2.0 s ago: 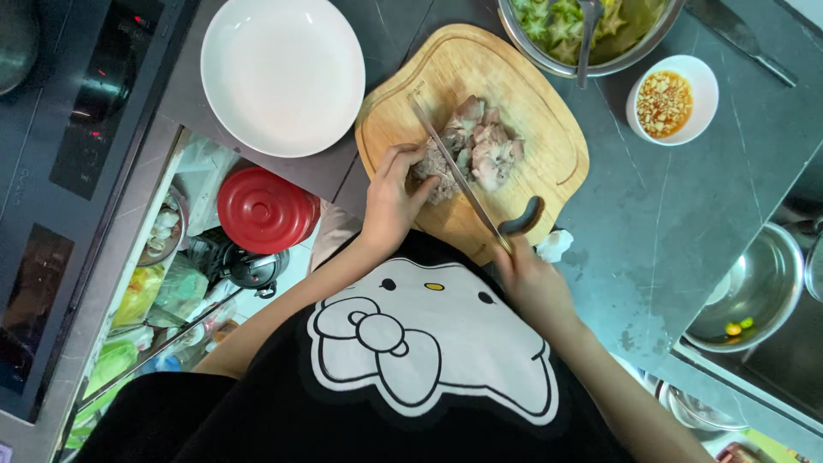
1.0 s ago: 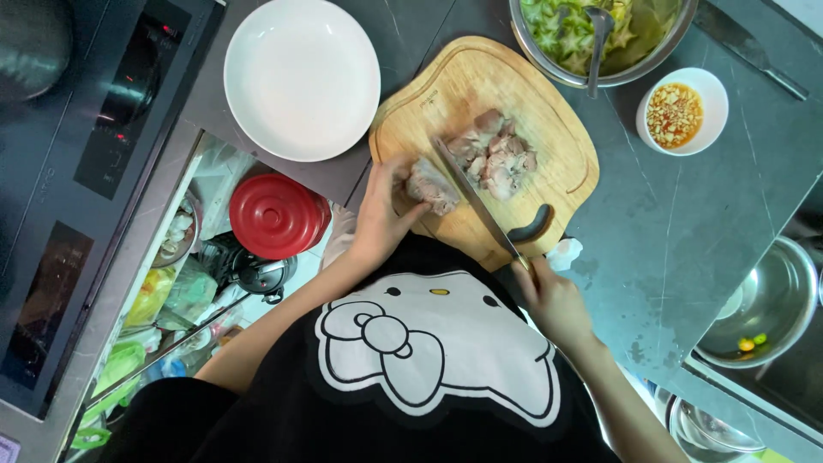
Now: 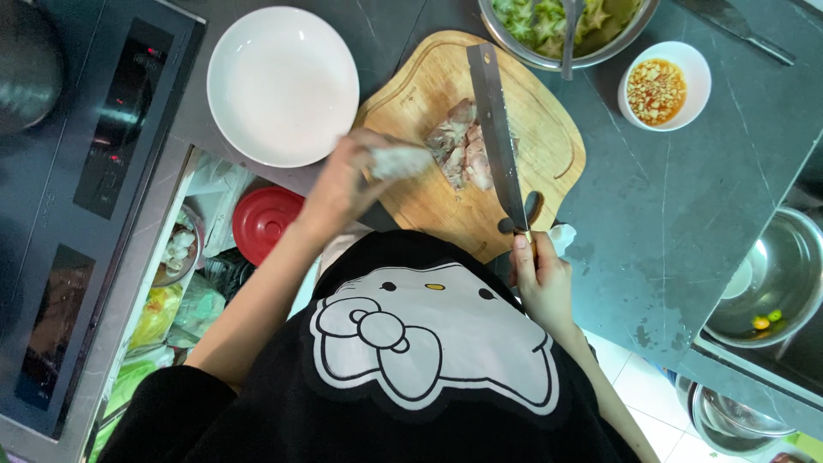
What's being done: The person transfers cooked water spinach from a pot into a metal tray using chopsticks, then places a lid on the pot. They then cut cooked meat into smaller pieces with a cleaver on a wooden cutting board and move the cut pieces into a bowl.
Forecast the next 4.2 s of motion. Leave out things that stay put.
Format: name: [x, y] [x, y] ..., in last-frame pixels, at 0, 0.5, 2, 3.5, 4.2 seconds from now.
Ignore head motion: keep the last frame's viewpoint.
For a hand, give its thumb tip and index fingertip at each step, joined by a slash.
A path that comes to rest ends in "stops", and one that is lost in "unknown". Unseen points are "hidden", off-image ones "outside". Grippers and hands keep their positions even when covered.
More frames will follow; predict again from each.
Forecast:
cleaver with brass-collared handle: [499, 148] [524, 150] [484, 205] [482, 198] [553, 140]
brown chunk of cooked meat: [399, 162] [295, 93] [288, 82] stops
cooked meat chunk with pale fat strip: [451, 136] [451, 136] [437, 162] [419, 187] [293, 120]
left hand: [396, 183]/[381, 162] [316, 105]/[278, 58] [434, 167]/[415, 144] [409, 196]/[398, 165] [288, 117]/[253, 84]
right hand: [519, 238]/[516, 253] [533, 240]/[525, 257] [524, 270]/[543, 269] [519, 262]/[536, 261] [555, 233]/[548, 245]

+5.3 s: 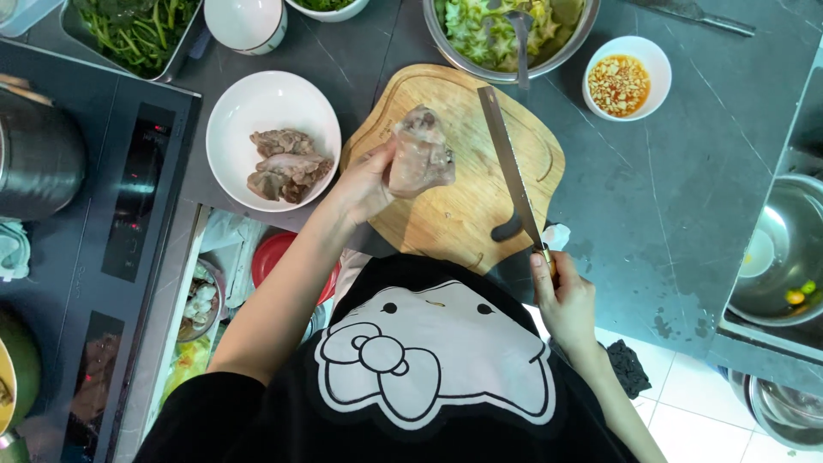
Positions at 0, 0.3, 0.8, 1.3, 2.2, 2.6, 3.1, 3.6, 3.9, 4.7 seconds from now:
cleaver with brass-collared handle: [513, 177] [506, 181] [504, 186] [502, 192] [484, 195] [484, 192] [487, 188] [488, 196] [477, 208] [451, 178]
large cooked pork chunk with skin: [419, 153] [418, 143] [414, 131] [427, 181] [430, 186] [432, 157] [435, 142] [437, 174] [435, 183] [439, 195]
left hand: [395, 138]/[422, 137] [386, 132]/[413, 125] [396, 133]/[401, 107] [412, 216]/[414, 201] [417, 222]/[379, 172] [425, 187]/[396, 143] [418, 163]/[401, 124] [441, 201]/[433, 155] [456, 207]/[449, 174] [442, 205]/[449, 183]
right hand: [536, 258]/[539, 259] [531, 260]/[537, 262] [530, 262]/[537, 259] [527, 266]/[538, 270] [524, 269]/[535, 264] [523, 267]/[533, 259] [525, 266]/[532, 263] [523, 267]/[532, 263] [521, 277]/[537, 264] [489, 243]/[510, 250]

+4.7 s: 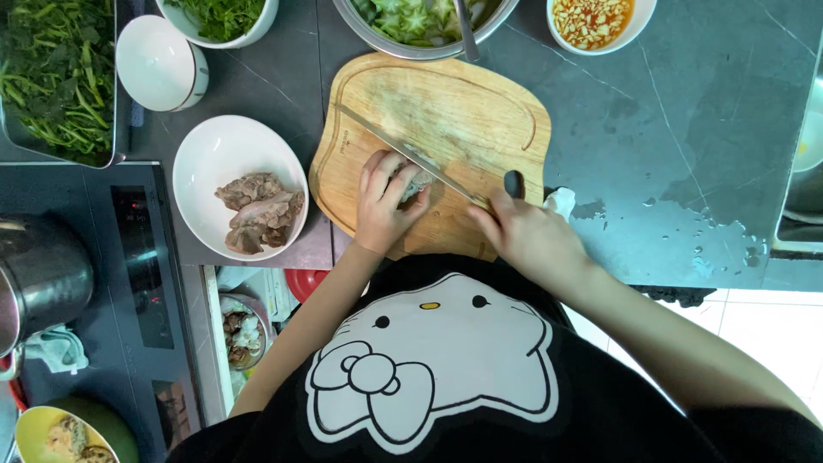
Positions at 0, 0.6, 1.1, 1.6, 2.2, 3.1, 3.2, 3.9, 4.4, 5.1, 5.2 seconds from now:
cleaver with brass-collared handle: [418, 159] [417, 160] [410, 158] [466, 170] [446, 201] [447, 197] [463, 210] [401, 159] [441, 160] [443, 207] [442, 205]
left hand: [424, 186]/[419, 164] [422, 187]/[418, 169] [421, 190]/[419, 172] [421, 186]/[416, 169] [417, 191]/[408, 169] [417, 193]/[412, 177] [417, 193]/[412, 177] [417, 191]/[412, 176] [425, 196]/[404, 168] [413, 195]/[394, 164] [412, 195]/[395, 166]
right hand: [478, 216]/[506, 215] [470, 206]/[498, 204] [459, 206]/[478, 185] [521, 235]/[532, 234] [507, 264]/[534, 258] [501, 253]/[523, 248] [515, 268]/[538, 260] [453, 214]/[476, 199] [500, 229]/[512, 223] [507, 273]/[537, 271] [504, 270]/[534, 268]

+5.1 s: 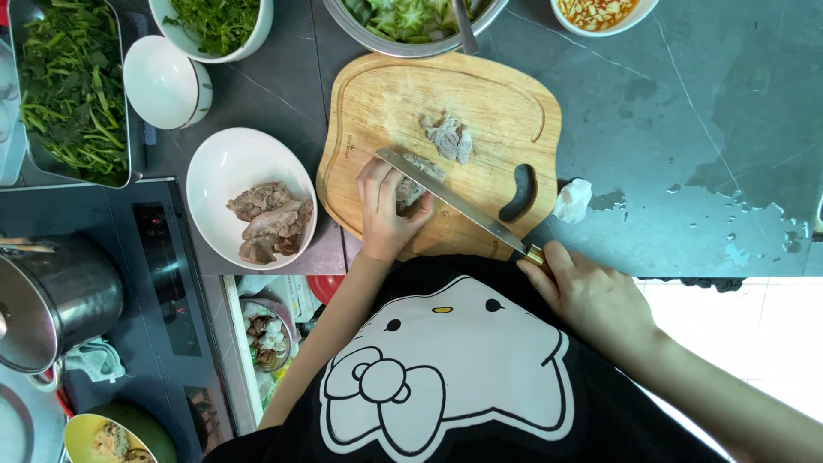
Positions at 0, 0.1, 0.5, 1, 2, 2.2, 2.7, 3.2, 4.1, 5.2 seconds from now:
cleaver with brass-collared handle: [457, 205] [455, 203] [437, 189] [433, 183] [440, 174] [456, 152] [466, 161] [456, 170] [450, 185] [450, 204]
left hand: [427, 194]/[404, 164] [426, 193]/[405, 166] [425, 191]/[413, 173] [425, 193]/[413, 177] [427, 194]/[417, 177] [430, 202]/[412, 174] [431, 203]/[411, 163] [409, 212]/[404, 202] [388, 209]/[366, 193] [411, 215]/[406, 205]
right hand: [527, 271]/[560, 268] [523, 269]/[557, 266] [495, 243]/[525, 243] [491, 237]/[524, 232] [495, 226]/[518, 212] [515, 217]/[530, 223] [526, 239]/[543, 233] [519, 240]/[540, 245] [519, 250]/[538, 255] [520, 258]/[543, 256]

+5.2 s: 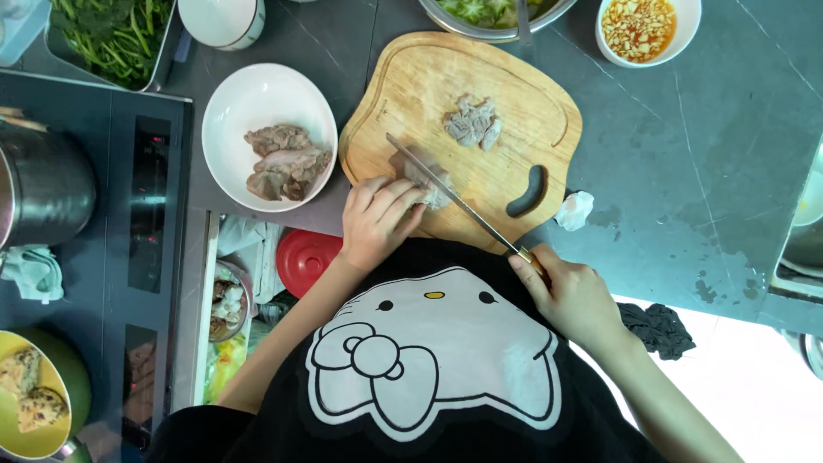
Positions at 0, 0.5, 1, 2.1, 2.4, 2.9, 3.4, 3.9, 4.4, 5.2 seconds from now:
cleaver with brass-collared handle: [458, 201] [468, 206] [421, 161] [412, 157] [442, 189] [426, 173] [418, 156] [529, 233] [572, 126] [545, 109]
large cooked pork chunk with skin: [422, 180] [412, 178] [413, 172] [404, 164] [407, 165] [406, 168] [396, 171] [384, 189] [360, 73] [396, 67]
pale pink piece of cooked pork: hidden hidden hidden hidden hidden hidden [408, 148] [408, 148] [408, 148] [426, 157]
left hand: [420, 203]/[421, 191] [429, 195]/[419, 177] [430, 197]/[419, 179] [430, 201]/[420, 186] [431, 205]/[421, 189] [433, 207]/[424, 191] [430, 204]/[422, 190] [407, 215]/[401, 183] [394, 88]/[372, 47] [433, 168]/[405, 116]
right hand: [514, 264]/[533, 268] [523, 276]/[544, 276] [470, 226]/[494, 227] [462, 230]/[485, 220] [485, 258]/[507, 247] [463, 233]/[490, 227] [453, 215]/[480, 210] [593, 321]/[615, 330] [577, 237]/[561, 256] [566, 220]/[560, 241]

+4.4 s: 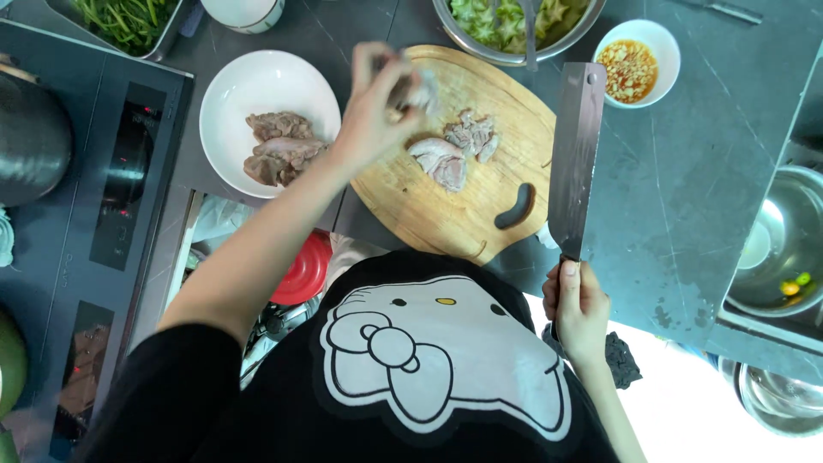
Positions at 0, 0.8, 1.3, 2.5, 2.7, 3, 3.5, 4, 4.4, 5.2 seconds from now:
cleaver with brass-collared handle: [575, 167] [552, 149] [525, 160] [475, 207] [469, 208] [468, 212] [469, 217] [439, 181] [435, 176] [475, 205]
large cooked pork chunk with skin: [414, 93] [455, 94] stops
pale pink piece of cooked pork: [440, 162] [444, 177] [437, 170] [441, 174] [438, 175] [442, 178] [441, 181] [439, 183] [435, 180] [441, 184]
left hand: [419, 109]/[409, 70] [440, 187]/[421, 136] [428, 201]/[435, 148] [449, 210]/[441, 179] [443, 200]/[438, 177] [445, 201]/[441, 174] [441, 196]/[438, 175] stops
right hand: [571, 264]/[552, 280] [562, 248]/[553, 267] [548, 251]/[548, 266] [535, 266]/[549, 264] [526, 272]/[542, 269] [519, 279]/[537, 277] [518, 283]/[536, 282] [476, 242]/[501, 248] [472, 229]/[493, 221] [524, 258]/[530, 271]

